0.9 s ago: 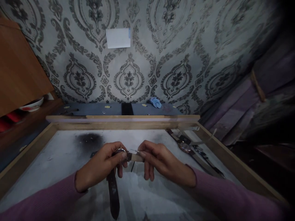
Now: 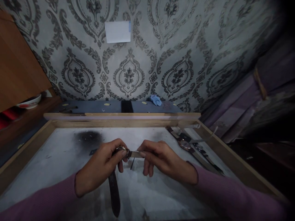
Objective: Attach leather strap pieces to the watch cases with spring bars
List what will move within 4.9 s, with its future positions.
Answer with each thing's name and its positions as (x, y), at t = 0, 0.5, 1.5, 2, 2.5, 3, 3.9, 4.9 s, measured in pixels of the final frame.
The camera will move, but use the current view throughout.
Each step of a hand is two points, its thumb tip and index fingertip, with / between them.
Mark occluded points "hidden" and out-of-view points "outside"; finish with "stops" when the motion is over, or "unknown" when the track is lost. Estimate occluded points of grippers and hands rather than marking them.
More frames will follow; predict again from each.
wristwatch with brown leather strap: (122, 151) (121, 152) (122, 151) (123, 152) (125, 155) (127, 156) (126, 154) (128, 158)
left hand: (128, 150)/(127, 158) (128, 151)/(127, 159) (127, 150)/(127, 159) (127, 150)/(127, 159) (129, 154)/(128, 162) (130, 155)/(130, 164) (129, 154)/(130, 162) (130, 156)/(130, 165)
right hand: (139, 153)/(141, 159) (138, 153)/(140, 159) (138, 152)/(139, 159) (137, 154)/(133, 160) (138, 161)/(136, 170) (151, 162)/(146, 164) (139, 159)/(141, 169) (142, 164)/(146, 170)

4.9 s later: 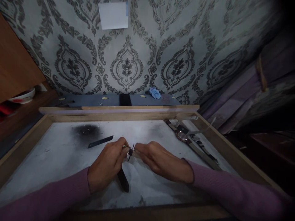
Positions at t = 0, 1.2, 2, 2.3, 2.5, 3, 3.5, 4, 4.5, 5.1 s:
wristwatch with brown leather strap: (125, 149) (122, 147) (122, 152) (122, 154) (123, 154) (124, 155) (123, 152) (124, 155) (123, 157) (124, 152)
left hand: (128, 147)/(127, 156) (132, 155)/(129, 155) (133, 163)/(125, 164) (133, 163)/(126, 166) (134, 164)/(127, 166) (134, 162)/(126, 164) (135, 158)/(125, 161) (133, 165)/(121, 165) (132, 168)/(121, 168) (137, 155)/(133, 160)
right hand: (140, 155)/(144, 160) (138, 152)/(142, 158) (134, 153)/(143, 164) (133, 155)/(145, 164) (134, 156)/(146, 164) (134, 157)/(146, 164) (133, 153)/(144, 163) (137, 160)/(143, 167) (136, 161)/(144, 168) (135, 156)/(143, 164)

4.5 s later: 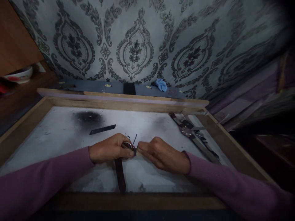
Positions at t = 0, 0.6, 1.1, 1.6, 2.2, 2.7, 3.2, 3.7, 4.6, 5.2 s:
wristwatch with brown leather strap: (127, 146) (128, 141) hidden hidden (125, 137) (126, 140) (126, 142) (127, 144) (128, 145) (129, 146)
thin metal spring bar: hidden hidden hidden hidden hidden (140, 141) (141, 142) (139, 145) (139, 147) (139, 148)
left hand: (136, 157)/(125, 157) (141, 145)/(137, 150) unknown
right hand: (139, 151)/(147, 158) (139, 146)/(146, 154) (147, 128)/(139, 143) (150, 120)/(143, 135) (137, 140)/(146, 152) (142, 142)/(153, 154) (142, 144)/(154, 155) (143, 148)/(154, 156) (141, 149)/(153, 155) (142, 151)/(152, 159)

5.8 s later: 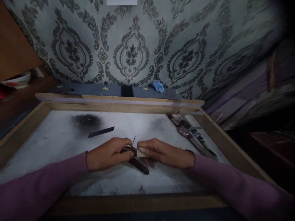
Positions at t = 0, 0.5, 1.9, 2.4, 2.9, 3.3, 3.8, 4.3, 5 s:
wristwatch with brown leather strap: (128, 149) (129, 153) (125, 143) (125, 143) (125, 143) (125, 141) stops
thin metal spring bar: (136, 149) (136, 152) (139, 141) (140, 139) (137, 142) stops
left hand: (133, 154)/(128, 158) (132, 158)/(127, 162) (135, 149)/(130, 151) (135, 147)/(130, 150) (137, 147)/(132, 148) (136, 142)/(132, 147) (133, 145)/(129, 146) stops
right hand: (138, 150)/(146, 161) (138, 153)/(152, 162) (141, 142)/(145, 149) (142, 140)/(140, 146) (137, 146)/(138, 151) (135, 149)/(140, 152) (137, 147)/(136, 153) (138, 146)/(135, 152) (137, 147)/(134, 152)

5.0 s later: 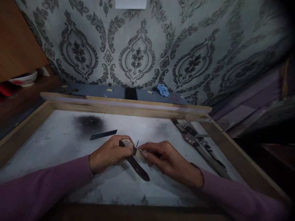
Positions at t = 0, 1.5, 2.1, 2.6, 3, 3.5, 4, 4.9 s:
wristwatch with brown leather strap: (127, 144) (126, 144) (127, 144) (127, 146) (126, 146) (126, 144) (126, 141) (121, 136)
left hand: (136, 152)/(131, 152) (137, 151)/(132, 150) (137, 151)/(133, 151) (140, 152)/(134, 154) (142, 150)/(134, 152) (142, 148)/(135, 151) (143, 145)/(133, 148) (136, 138)/(129, 140)
right hand: (141, 153)/(137, 158) (142, 152)/(138, 157) (141, 153)/(139, 158) (142, 155)/(142, 163) (141, 156)/(144, 165) (141, 156)/(146, 164) (150, 136)/(155, 151) (156, 154)/(155, 152)

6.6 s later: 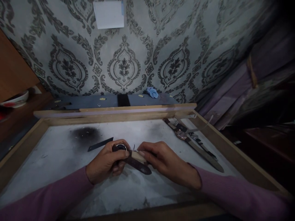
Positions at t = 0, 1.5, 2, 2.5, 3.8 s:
wristwatch with brown leather strap: (120, 148) (120, 148) (118, 148) (120, 151) (124, 158)
left hand: (132, 153)/(129, 153) (132, 153)/(128, 154) (134, 149)/(128, 156) (136, 153)/(130, 159) (137, 163)/(129, 162)
right hand: (139, 152)/(141, 161) (138, 153)/(143, 163) (138, 155)/(141, 165) (131, 155)/(141, 167) (134, 164)/(148, 173)

